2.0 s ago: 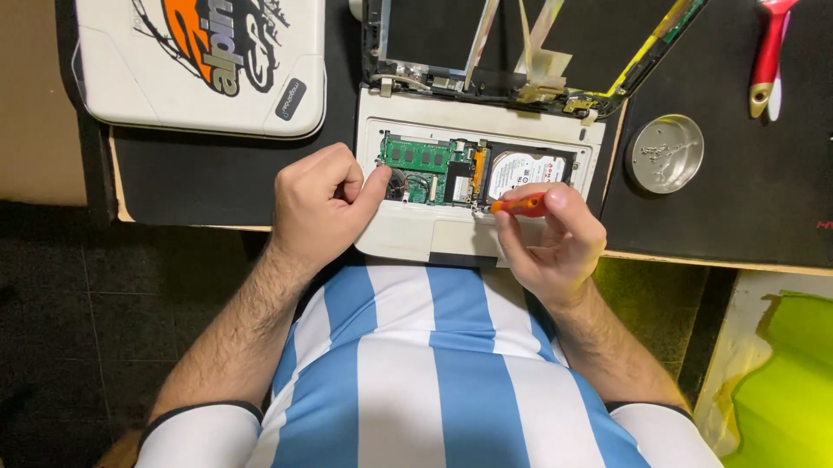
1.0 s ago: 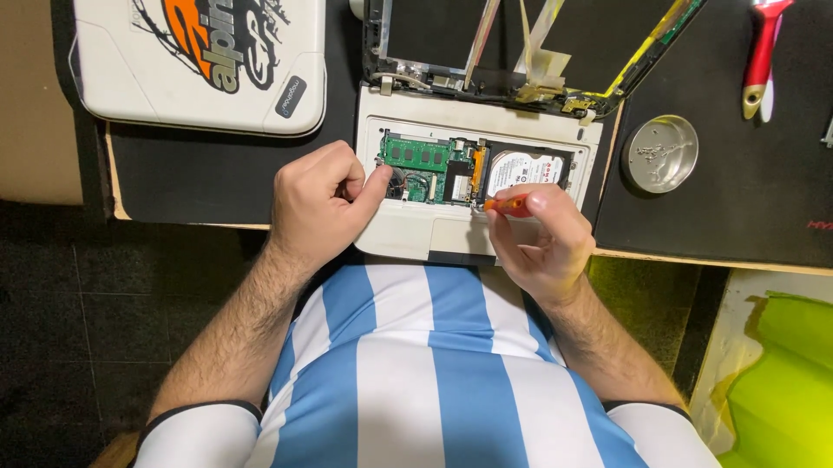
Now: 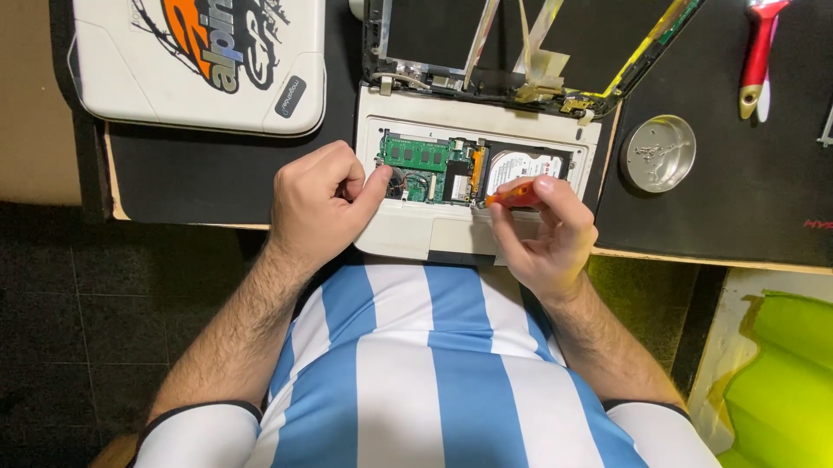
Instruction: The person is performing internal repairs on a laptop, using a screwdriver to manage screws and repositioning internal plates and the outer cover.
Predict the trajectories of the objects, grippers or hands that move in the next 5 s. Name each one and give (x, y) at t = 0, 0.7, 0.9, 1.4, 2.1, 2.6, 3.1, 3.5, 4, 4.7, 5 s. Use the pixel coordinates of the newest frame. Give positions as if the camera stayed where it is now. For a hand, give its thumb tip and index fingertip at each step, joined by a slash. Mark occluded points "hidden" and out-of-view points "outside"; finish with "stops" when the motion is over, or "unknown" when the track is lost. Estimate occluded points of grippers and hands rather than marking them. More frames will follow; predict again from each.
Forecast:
red and orange screwdriver: (513, 196) (504, 214) (503, 207) (506, 216) (508, 209) (510, 217) (507, 212) (508, 215) (512, 215) (501, 223) (506, 223)
right hand: (492, 205)/(542, 180) (487, 212)/(516, 210) (488, 208)/(512, 202) (487, 213)/(523, 214) (484, 216)/(521, 207) (487, 215)/(530, 210) (485, 216)/(513, 215) (487, 212)/(518, 217) (489, 219)/(524, 217) (481, 219)/(511, 226) (490, 217)/(522, 222)

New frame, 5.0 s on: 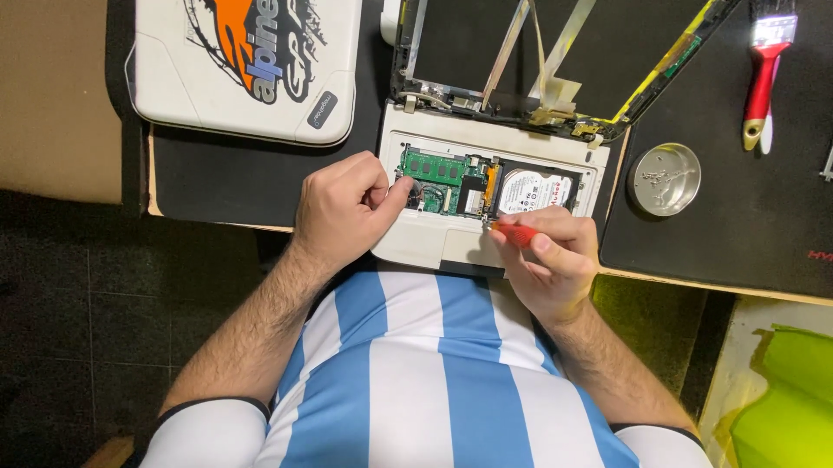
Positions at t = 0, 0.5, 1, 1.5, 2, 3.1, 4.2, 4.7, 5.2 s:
red and orange screwdriver: (515, 234) (518, 228) (513, 232) (519, 227) (514, 228) (771, 211) (751, 176) (749, 165) (462, 82)
left hand: (405, 173)/(368, 206) (405, 173)/(368, 205) (404, 173)/(368, 204) (404, 173)/(369, 206) (406, 173)/(368, 205) (402, 159)/(405, 157) (398, 144)/(391, 156) (400, 143)/(394, 153) (392, 151)/(397, 149)
right hand: (500, 229)/(532, 233) (498, 228)/(524, 229) (496, 227)/(529, 234) (498, 228)/(529, 226) (497, 227)/(523, 224) (742, 202)/outside (725, 175)/(806, 177) (721, 160)/(819, 160) (448, 104)/(484, 49)

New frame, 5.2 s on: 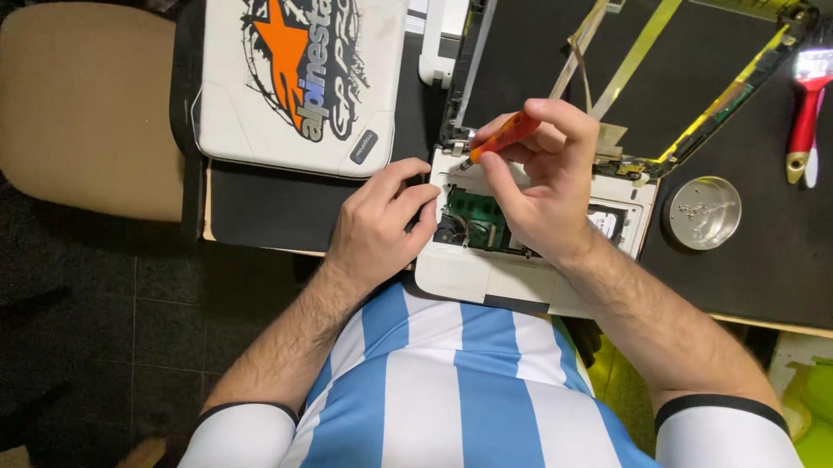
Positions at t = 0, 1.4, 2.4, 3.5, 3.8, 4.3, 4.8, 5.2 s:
red and orange screwdriver: (502, 137) (479, 172) (478, 174) (473, 175) (469, 175) (474, 170) (454, 182) (458, 181)
left hand: (427, 193)/(433, 192) (449, 206)/(439, 200) stops
right hand: (486, 153)/(527, 110) (470, 183)/(501, 161) (467, 184)/(497, 163) (464, 183)/(489, 165) (461, 183)/(485, 166) (463, 180)/(494, 152) (453, 181)/(459, 171) (454, 180)/(463, 166)

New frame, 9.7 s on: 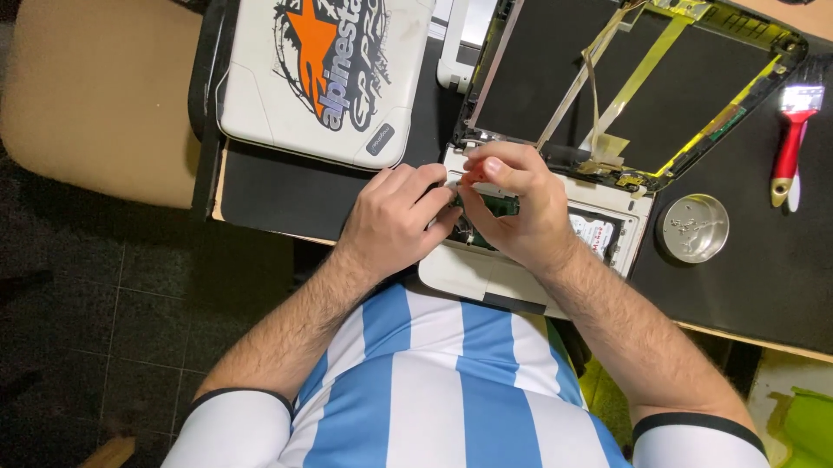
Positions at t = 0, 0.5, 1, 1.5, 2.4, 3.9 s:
red and orange screwdriver: (476, 174) (473, 177) (478, 188) (640, 283) (784, 248) (761, 256)
left hand: (456, 199)/(447, 197) (457, 199)/(446, 198) (444, 194)/(449, 197) (453, 193)/(453, 196) (484, 195)/(462, 205) (493, 198)/(467, 213)
right hand: (464, 179)/(480, 158) (464, 179)/(474, 162) (464, 186)/(481, 170) (622, 293)/(684, 253) (768, 243)/outside (769, 251)/(804, 257)

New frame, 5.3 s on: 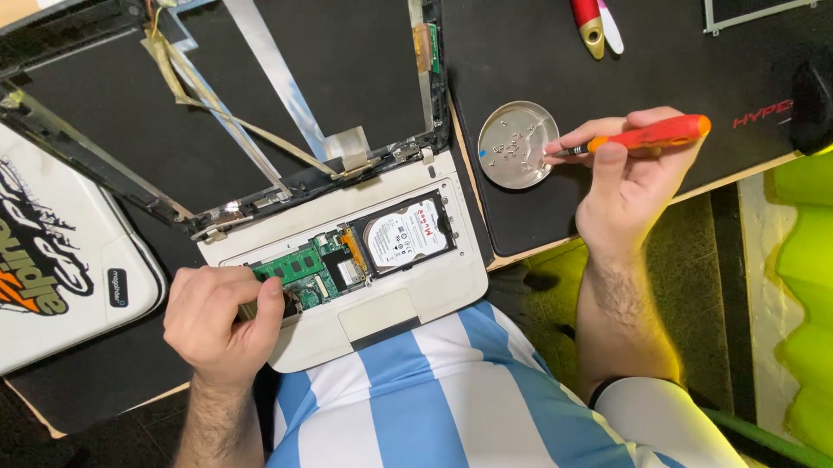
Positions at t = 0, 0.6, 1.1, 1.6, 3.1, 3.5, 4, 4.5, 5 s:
red and orange screwdriver: (633, 139) (487, 277) (490, 260) (485, 253) (578, 142) (577, 141) (607, 128) (632, 137) (633, 140)
left hand: (271, 273)/(261, 299) (412, 278)/(405, 264) (405, 284)/(400, 278) (408, 293)/(398, 257) (316, 245)/(312, 245) stops
right hand: (616, 138)/(635, 127) (451, 300)/(470, 259) (455, 295)/(470, 252) (443, 282)/(500, 216) (562, 147)/(622, 131) (559, 145)/(620, 129) (593, 131)/(653, 101) (626, 141)/(642, 127) (624, 144)/(652, 121)

